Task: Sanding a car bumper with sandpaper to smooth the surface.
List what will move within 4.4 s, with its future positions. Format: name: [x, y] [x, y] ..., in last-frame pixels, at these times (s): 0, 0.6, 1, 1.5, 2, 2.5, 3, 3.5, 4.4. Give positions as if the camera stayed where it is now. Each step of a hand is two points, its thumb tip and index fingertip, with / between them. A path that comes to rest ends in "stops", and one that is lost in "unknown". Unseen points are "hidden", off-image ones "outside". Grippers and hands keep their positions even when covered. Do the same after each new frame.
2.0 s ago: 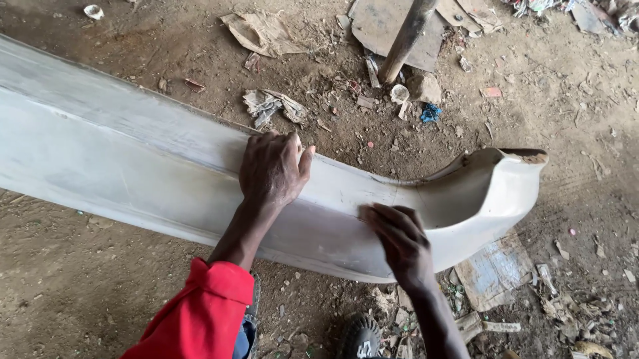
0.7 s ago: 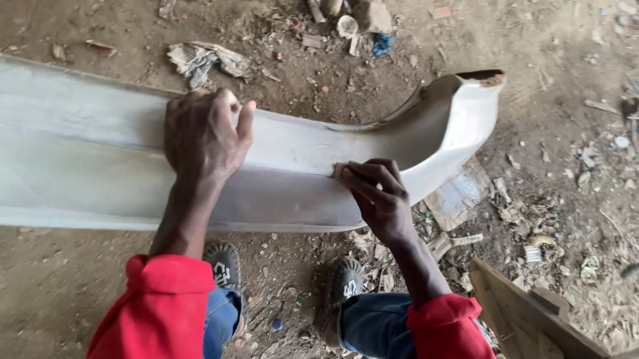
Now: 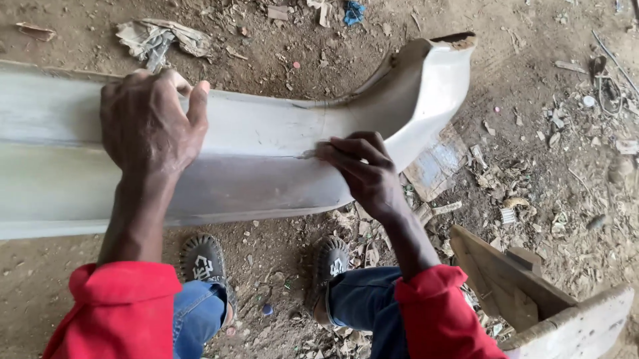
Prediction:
small folded piece of brown sandpaper: [321, 151] [393, 131] [359, 160] [352, 161] [329, 157] [325, 164] [325, 149] stops
left hand: [204, 83]/[186, 98] [201, 86]/[180, 94] [198, 85]/[180, 95] [195, 87]/[177, 95] [197, 84]/[178, 95] [197, 83]/[175, 91] [204, 85]/[173, 87] [196, 78]/[171, 86] [198, 80]/[166, 91]
right hand: [325, 162]/[317, 150] [394, 148]/[401, 130] [379, 159]/[358, 148] [358, 169]/[358, 159] [328, 170]/[330, 158] [314, 186]/[326, 154] [320, 174]/[330, 143] stops

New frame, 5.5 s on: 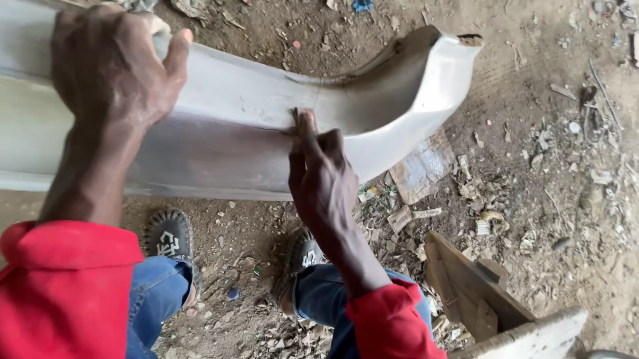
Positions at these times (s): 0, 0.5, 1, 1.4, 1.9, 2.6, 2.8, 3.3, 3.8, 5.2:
small folded piece of brown sandpaper: [302, 120] [308, 130] [319, 120] [319, 124] [312, 131] [317, 123] [312, 133] [313, 122] [310, 139] [307, 111]
left hand: [186, 34]/[162, 37] [186, 32]/[161, 36] [188, 31]/[163, 35] [186, 28]/[162, 29] [180, 35]/[157, 38] [184, 33]/[159, 32] [178, 35]/[155, 35] [179, 32]/[149, 32] [179, 34]/[149, 39] [183, 27]/[157, 25]
right hand: [296, 145]/[304, 109] [304, 158]/[313, 120] [315, 141]/[322, 109] [313, 147]/[319, 113] [307, 155]/[316, 122] [312, 147]/[324, 113] [301, 161]/[316, 126] [307, 143]/[317, 115] [305, 168]/[314, 132] [302, 134]/[310, 104]

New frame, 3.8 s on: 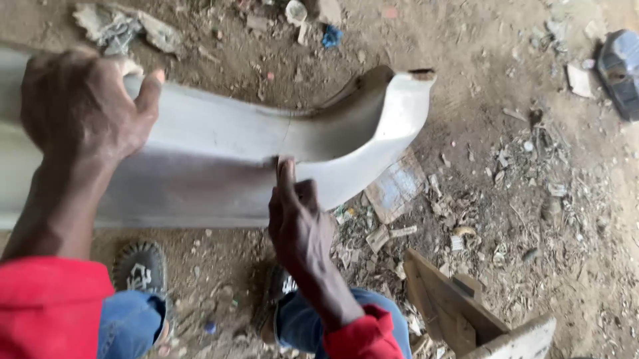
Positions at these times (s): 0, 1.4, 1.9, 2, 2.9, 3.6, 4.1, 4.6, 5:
small folded piece of brown sandpaper: [283, 167] [280, 140] [265, 155] [264, 146] [263, 161] [260, 156] [262, 157] [273, 145] [267, 155]
left hand: [157, 73]/[127, 78] [161, 68]/[135, 66] [159, 72]/[128, 78] [159, 73]/[135, 76] [163, 74]/[140, 82] [159, 74]/[137, 77] [161, 76]/[139, 78] [161, 72]/[138, 76] [161, 76]/[134, 83]
right hand: [279, 193]/[286, 159] [275, 162]/[282, 134] [253, 186]/[270, 151] [263, 171]/[261, 138] [253, 191]/[265, 154] [254, 186]/[263, 148] [259, 185]/[268, 151] [267, 166]/[271, 137] [259, 180]/[269, 144]

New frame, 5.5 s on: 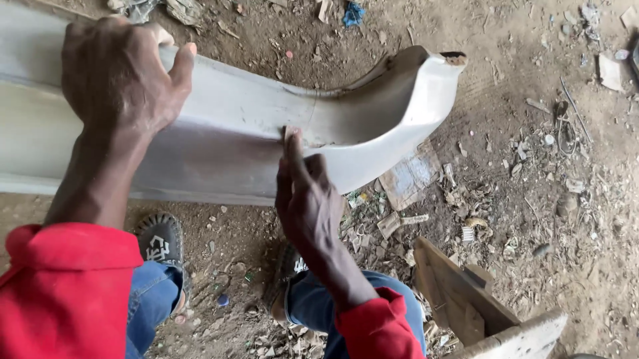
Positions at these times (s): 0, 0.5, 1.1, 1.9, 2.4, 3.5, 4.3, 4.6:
small folded piece of brown sandpaper: [291, 137] [300, 124] [297, 122] [297, 124] [319, 124] [283, 132] [289, 122] [280, 138]
left hand: [189, 47]/[166, 45] [191, 44]/[170, 44] [192, 44]/[170, 47] [187, 43]/[165, 40] [187, 42]/[162, 43] [188, 41]/[163, 49] [187, 49]/[158, 65] [194, 48]/[168, 41]
right hand: [284, 163]/[297, 128] [293, 148]/[299, 116] [292, 145]/[303, 115] [289, 147]/[292, 118] [323, 148]/[329, 123] [268, 160]/[286, 122] [280, 146]/[293, 110] [265, 167]/[282, 128]

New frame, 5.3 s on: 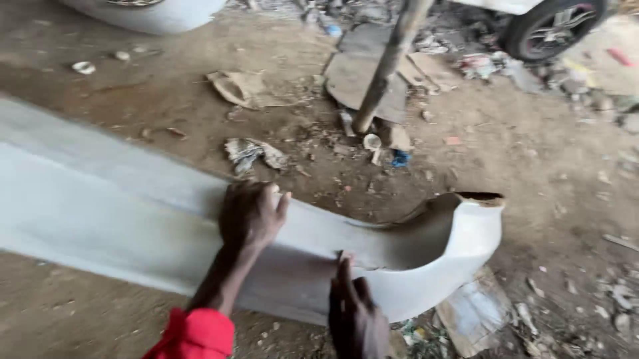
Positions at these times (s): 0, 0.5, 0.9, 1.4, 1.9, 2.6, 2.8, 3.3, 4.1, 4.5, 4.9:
small folded piece of brown sandpaper: [344, 259] [352, 250] [358, 251] [343, 265] [346, 261] [341, 266] [357, 254] [351, 267] [347, 271] [350, 268] [355, 262]
left hand: [289, 194]/[277, 193] [284, 197]/[266, 195] [288, 198]/[270, 198] [289, 197]/[270, 194] [288, 197]/[271, 192] [287, 197]/[269, 195] [288, 200]/[270, 196] [281, 201]/[265, 204] [279, 200]/[263, 202] stops
right hand: [332, 285]/[345, 252] [346, 270]/[355, 243] [349, 271]/[358, 245] [330, 291]/[346, 257] [338, 284]/[350, 253] [327, 291]/[339, 259] [345, 273]/[354, 247] [339, 287]/[354, 258] [334, 297]/[350, 265] [342, 293]/[355, 259] [348, 286]/[360, 255]

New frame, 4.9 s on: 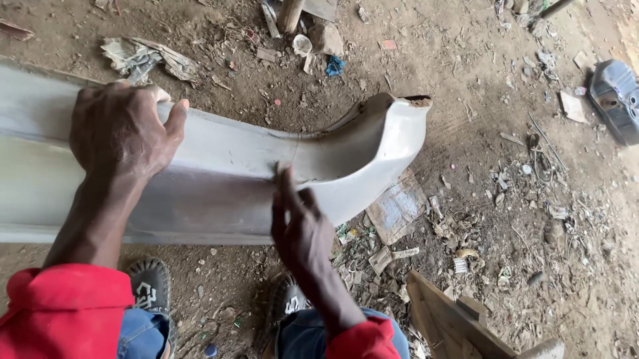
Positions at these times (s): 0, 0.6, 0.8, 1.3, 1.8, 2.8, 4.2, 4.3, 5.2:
small folded piece of brown sandpaper: [283, 173] [291, 174] [288, 172] [302, 169] [285, 187] [301, 162] [295, 167] [308, 158] [295, 172]
left hand: [185, 103]/[159, 102] [183, 102]/[159, 105] [183, 103]/[161, 104] [182, 104]/[157, 106] [181, 106]/[160, 105] [186, 94]/[164, 95] [190, 92]/[165, 88] [189, 92]/[164, 91] [186, 96]/[163, 99]
right hand: [276, 198]/[288, 165] [281, 197]/[292, 164] [282, 196]/[291, 163] [293, 193]/[311, 163] [272, 215]/[290, 180] [295, 184]/[310, 154] [286, 192]/[302, 161] [300, 179]/[315, 151] [285, 196]/[302, 163]

